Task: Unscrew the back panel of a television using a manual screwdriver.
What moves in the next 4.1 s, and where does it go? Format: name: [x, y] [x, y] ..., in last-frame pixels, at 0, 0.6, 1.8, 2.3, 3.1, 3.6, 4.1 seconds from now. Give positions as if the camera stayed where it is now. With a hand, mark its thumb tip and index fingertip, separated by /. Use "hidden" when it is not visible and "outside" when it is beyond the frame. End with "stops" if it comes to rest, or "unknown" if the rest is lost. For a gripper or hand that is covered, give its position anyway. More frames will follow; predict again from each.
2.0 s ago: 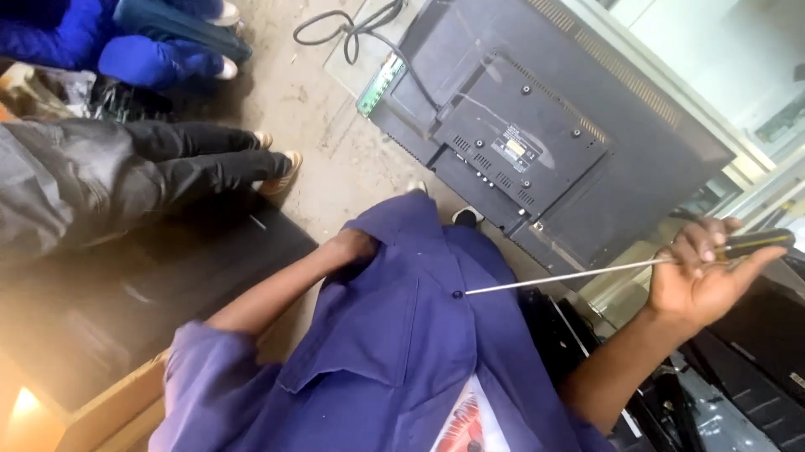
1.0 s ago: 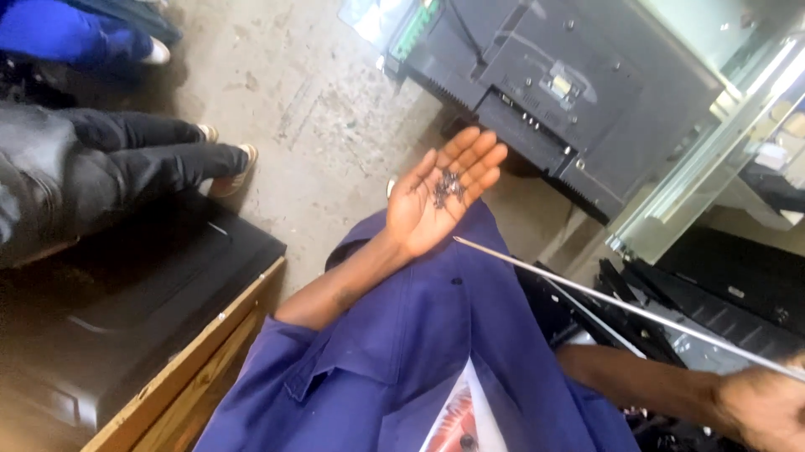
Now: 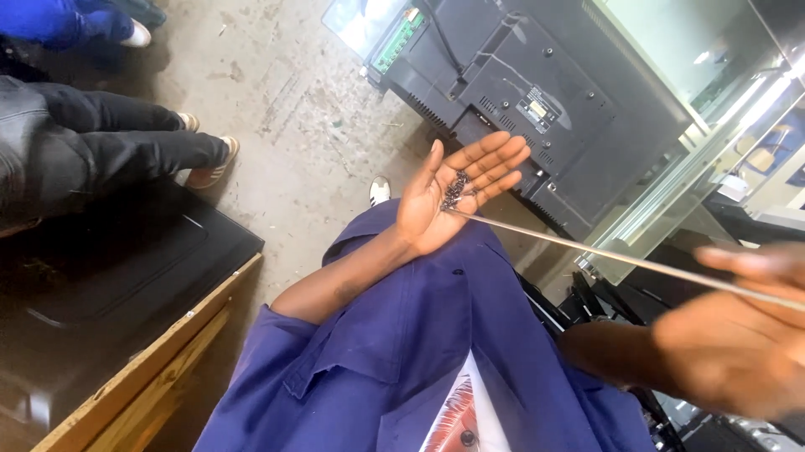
long screwdriver with black and yellow handle: [654, 267] [662, 232] [661, 233] [661, 232] [660, 232] [660, 232] [627, 228]
handful of small dark screws: [454, 191] [466, 179] [456, 181] [453, 200] [448, 203] hidden hidden
left hand: [437, 139]/[506, 136] [485, 195]/[508, 137] [479, 202]/[501, 140] [479, 185]/[506, 147] [473, 181]/[506, 160] [475, 185]/[494, 171] [453, 191]/[461, 191]
right hand: [750, 300]/[715, 284] [670, 225]/[705, 231] [688, 237]/[729, 239] [696, 238]/[737, 243] [685, 235]/[723, 238] [689, 236]/[725, 238] [617, 220]/[648, 225]

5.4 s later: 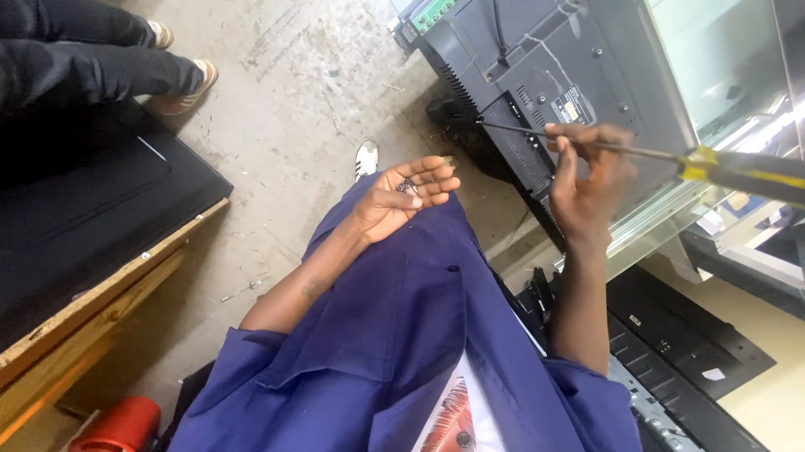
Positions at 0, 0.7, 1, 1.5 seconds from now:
long screwdriver with black and yellow handle: [654, 154] [615, 131] [620, 132] [601, 140]
handful of small dark screws: [407, 188] [394, 194] stops
left hand: [422, 206]/[440, 160] [398, 175]/[426, 167] [403, 173]/[428, 159] [403, 184]/[421, 172]
right hand: [563, 130]/[564, 133] [537, 122]/[543, 126] [538, 121]/[544, 128] [533, 130]/[532, 138]

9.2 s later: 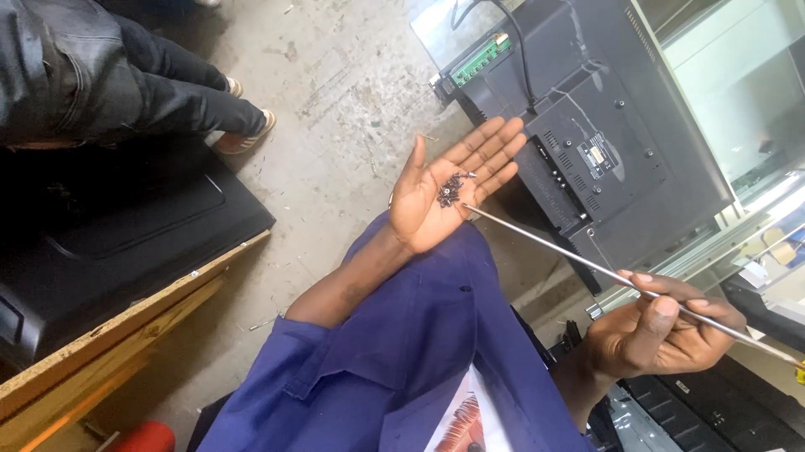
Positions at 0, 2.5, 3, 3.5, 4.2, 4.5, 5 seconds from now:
long screwdriver with black and yellow handle: [654, 296] hidden hidden hidden [731, 323] [715, 311] [679, 276]
left hand: [420, 134]/[502, 122] [459, 166]/[470, 163] [452, 155]/[466, 149] [464, 186]/[484, 166] [519, 203]/[523, 218] [536, 212]/[540, 218] [543, 210]/[542, 213]

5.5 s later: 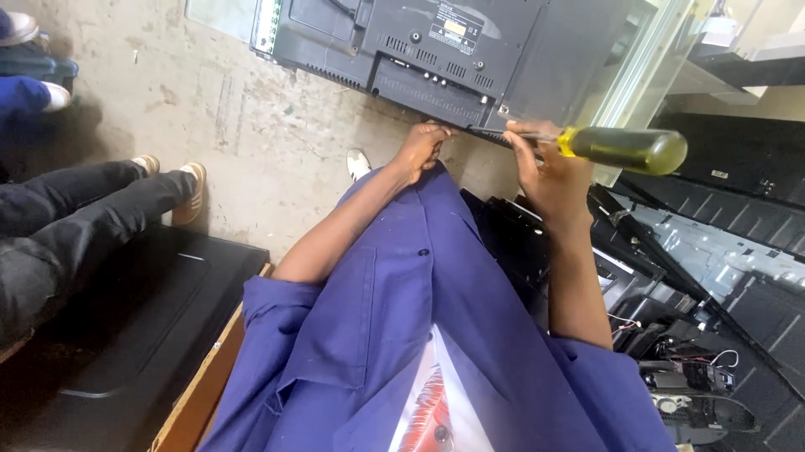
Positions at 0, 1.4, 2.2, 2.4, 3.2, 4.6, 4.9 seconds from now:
long screwdriver with black and yellow handle: [572, 142] [579, 129] [607, 186] [592, 184] [692, 202] [653, 207] [650, 200]
left hand: [452, 133]/[452, 136] [502, 132]/[507, 115] [498, 139]/[509, 130] [496, 133]/[502, 126] [350, 109]/[425, 58] [345, 110]/[451, 69] [402, 125]/[449, 108]
right hand: [507, 132]/[509, 136] [500, 125]/[516, 129] [636, 201]/[605, 171] [656, 203]/[625, 163] [646, 180]/[660, 177] [650, 210]/[682, 200] [669, 203]/[698, 191]

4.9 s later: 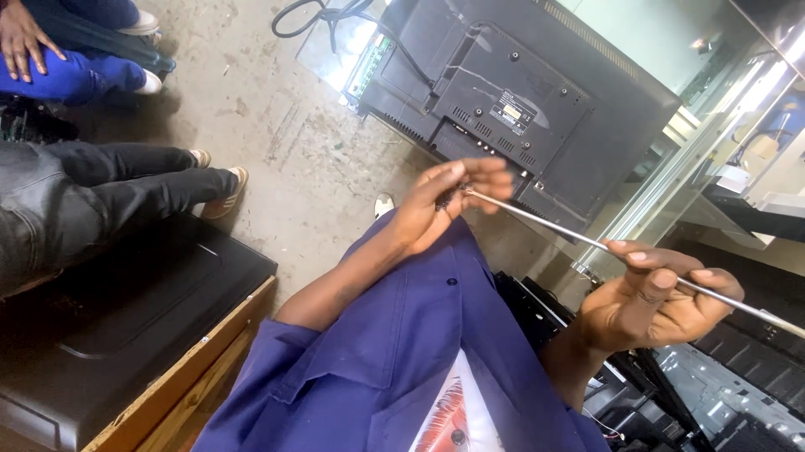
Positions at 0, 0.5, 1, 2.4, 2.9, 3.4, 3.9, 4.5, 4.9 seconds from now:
long screwdriver with black and yellow handle: [654, 270] [656, 261] [650, 247] [689, 149] [579, 123] [557, 113] [590, 112] [620, 133] [632, 154]
left hand: [464, 165]/[502, 163] [468, 185]/[485, 179] [466, 194]/[480, 185] [451, 141]/[443, 169] [414, 87]/[396, 118] [364, 55]/[385, 48] [371, 79]/[390, 75] [430, 9]/[446, 41] [449, 98]/[421, 95]
right hand: [669, 273]/[695, 272] [675, 265]/[699, 264] [659, 247]/[682, 247] [647, 138]/[660, 138] [489, 92]/[503, 95] [473, 85]/[490, 86] [506, 83]/[526, 88] [539, 100]/[565, 109] [569, 116]/[590, 128]

